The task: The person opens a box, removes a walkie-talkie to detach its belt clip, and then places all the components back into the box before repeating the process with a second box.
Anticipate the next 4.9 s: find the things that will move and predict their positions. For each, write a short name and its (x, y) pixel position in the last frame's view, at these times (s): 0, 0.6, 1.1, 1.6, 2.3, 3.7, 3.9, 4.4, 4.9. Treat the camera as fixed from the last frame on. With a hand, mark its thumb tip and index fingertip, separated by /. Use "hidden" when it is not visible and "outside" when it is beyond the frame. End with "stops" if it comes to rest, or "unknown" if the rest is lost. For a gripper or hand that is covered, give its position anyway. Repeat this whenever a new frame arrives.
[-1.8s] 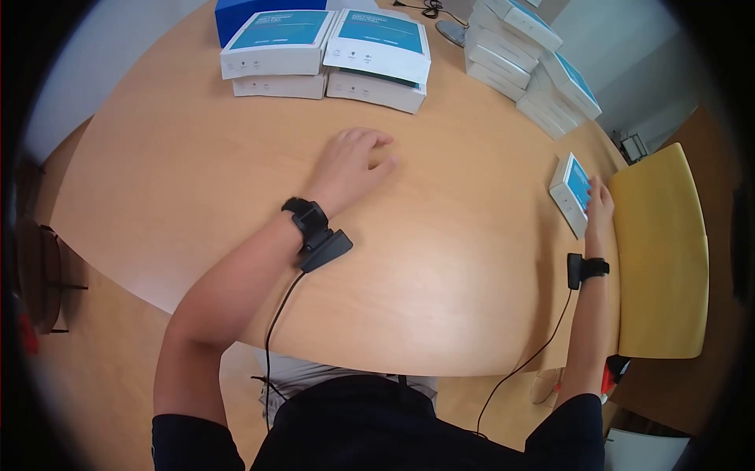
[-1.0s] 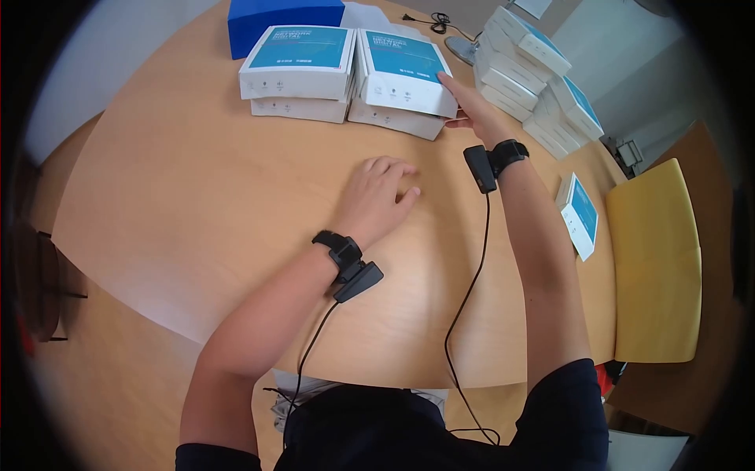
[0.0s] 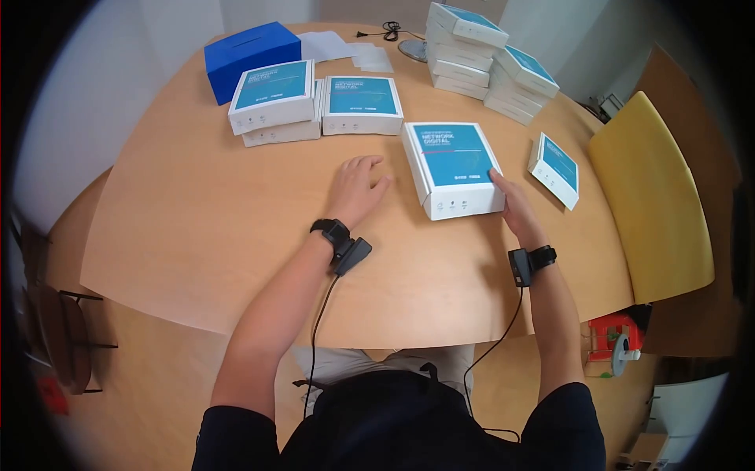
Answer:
white and teal cardboard box: (454, 167) (463, 182) (469, 180) (476, 187) (454, 179) (439, 172) (439, 174) (437, 178) (437, 181)
left hand: (387, 177)/(377, 160) (414, 226)/(410, 161) (430, 235)/(438, 186) (446, 150)/(437, 152) (401, 119)/(384, 90) (397, 158)/(391, 133) stops
right hand: (494, 171)/(481, 177) (493, 160)/(484, 186) (494, 162)/(476, 177) (496, 165)/(480, 180) (479, 180)/(476, 166) (474, 184)/(469, 168) (474, 183)/(469, 168) (476, 180)/(474, 167) (456, 172)/(451, 161)

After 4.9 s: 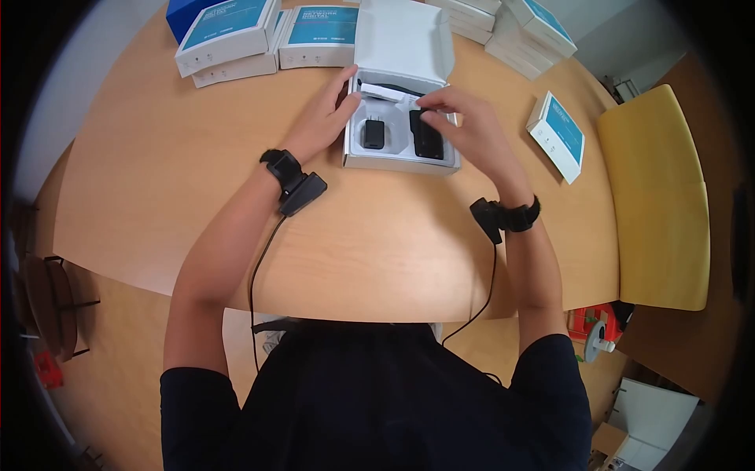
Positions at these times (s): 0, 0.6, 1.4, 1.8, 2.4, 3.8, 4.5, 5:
black power adapter: (374, 133) (371, 125) (482, 106) hidden hidden (481, 102) stops
black wrist strap: (396, 87) (396, 87) (396, 87) (396, 87) (388, 85) (500, 51) (462, 84) (462, 84)
right hand: (427, 118)/(422, 104) (382, 137)/(377, 115) (484, 112)/(488, 96) (423, 90)/(414, 83) (411, 89)/(408, 88) (507, 60)/(498, 64) (403, 92)/(412, 101) (397, 100)/(396, 101)

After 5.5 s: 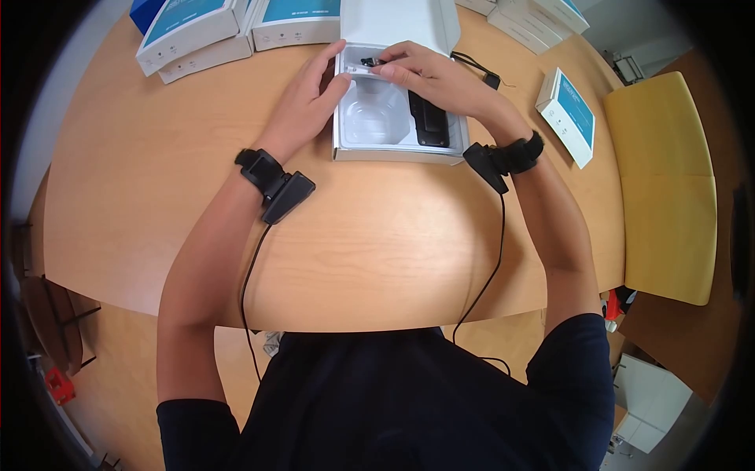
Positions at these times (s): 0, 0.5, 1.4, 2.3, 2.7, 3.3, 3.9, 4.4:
bundled black USB cable: (374, 62) (409, 49) (505, 36) (485, 61) (478, 70) stops
small slim white packet: (361, 72) (392, 28) (377, 74) (377, 74) (382, 67) (464, 88) (461, 60) (475, 61)
right hand: (384, 72)/(378, 73) (420, 41)/(403, 41) (499, 30)/(503, 4) (422, 57)/(417, 59) (381, 73)/(384, 77) (485, 82)/(480, 77) (477, 78)/(474, 68) (444, 94)/(445, 88)

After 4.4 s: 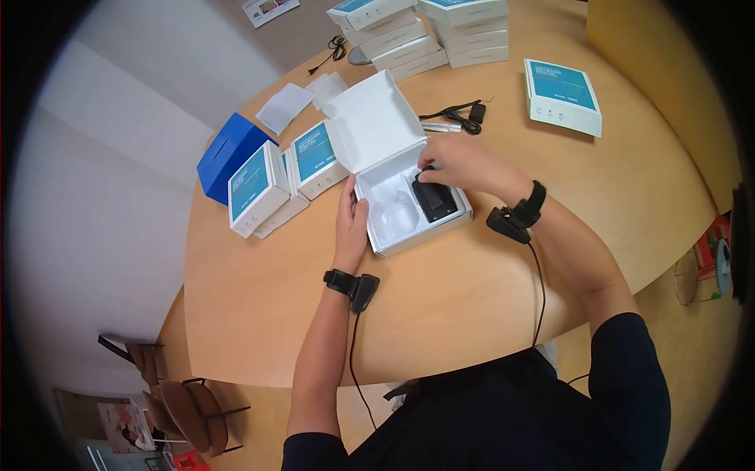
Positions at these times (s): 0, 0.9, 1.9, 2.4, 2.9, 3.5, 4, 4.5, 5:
black walkie-talkie: (434, 197) (415, 163) (341, 153) (331, 165) (334, 164) (339, 157) (299, 151) (300, 146) (303, 144)
black battery cover with belt clip: (434, 195) (416, 162) (339, 156) (326, 169) (330, 168) (339, 159) (363, 138) (366, 100) (363, 108)
left hand: (363, 202)/(354, 179) (356, 187)/(345, 167) (307, 148)/(332, 134) (276, 165)/(320, 145) (282, 161)/(328, 148) (298, 150)/(334, 138) (274, 155)/(289, 137) (272, 149)/(286, 122) (292, 143)/(272, 117)
right hand: (425, 176)/(428, 168) (410, 139)/(409, 138) (365, 164)/(369, 171) (359, 184)/(366, 189) (361, 183)/(371, 190) (352, 183)/(343, 144) (371, 160)/(363, 124) (368, 125)/(368, 84) (365, 141)/(361, 98)

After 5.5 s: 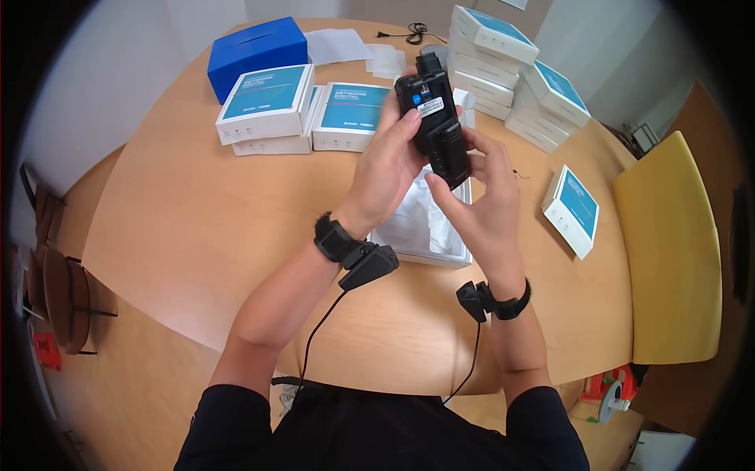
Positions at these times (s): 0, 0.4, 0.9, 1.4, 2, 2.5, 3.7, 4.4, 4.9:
black walkie-talkie: (428, 104) (437, 118) (442, 136) (453, 148) (439, 133) (416, 106) (437, 133) (456, 147) (457, 150)
black battery cover with belt clip: (448, 153) (449, 154) (446, 166) (453, 166) (445, 151) (450, 154) (442, 156) (462, 157) (464, 158)
left hand: (410, 105)/(421, 70) (467, 153)/(447, 96) (471, 151)/(456, 119) (473, 162)/(463, 130) (464, 140)/(447, 114) (392, 95)/(429, 92) (466, 143)/(449, 118) (480, 161)/(470, 142) (482, 167)/(469, 141)
right hand: (433, 179)/(462, 134) (427, 178)/(467, 138) (417, 207)/(478, 103) (419, 208)/(477, 107) (424, 190)/(467, 113) (446, 189)/(465, 125) (420, 202)/(469, 121) (432, 197)/(478, 112) (435, 191)/(478, 120)

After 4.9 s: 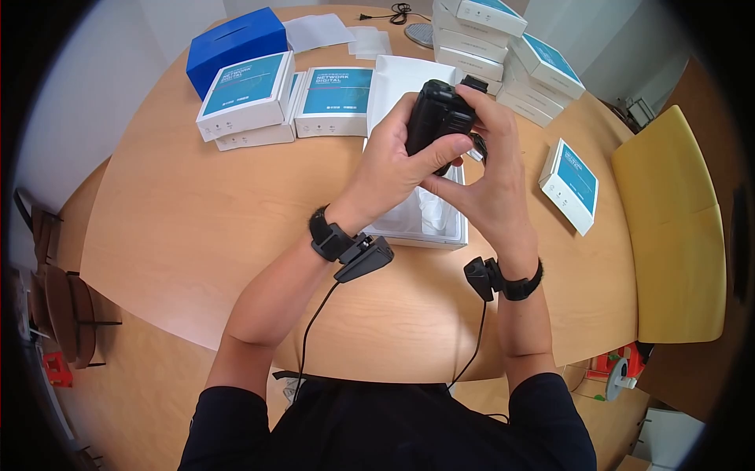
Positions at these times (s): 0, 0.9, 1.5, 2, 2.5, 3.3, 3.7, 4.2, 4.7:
black walkie-talkie: (440, 124) (436, 123) (451, 136) (513, 125) (492, 161) (421, 177) (390, 128) (392, 132) (390, 134)
black battery cover with belt clip: (448, 132) (442, 128) (450, 142) (513, 122) (487, 159) (427, 176) (386, 128) (388, 131) (384, 135)
left hand: (468, 140)/(453, 114) (460, 120)/(450, 115) (441, 109)/(448, 109) (377, 147)/(373, 132) (367, 171)/(376, 148) (378, 153)/(377, 134) (355, 86)/(401, 95) (346, 86)/(400, 102) (351, 91)/(398, 113)
right hand: (420, 170)/(460, 89) (416, 179)/(458, 92) (426, 172)/(480, 94) (535, 132)/(502, 95) (488, 171)/(498, 131) (413, 213)/(428, 136) (421, 164)/(458, 105) (412, 173)/(400, 183) (407, 177)/(397, 185)

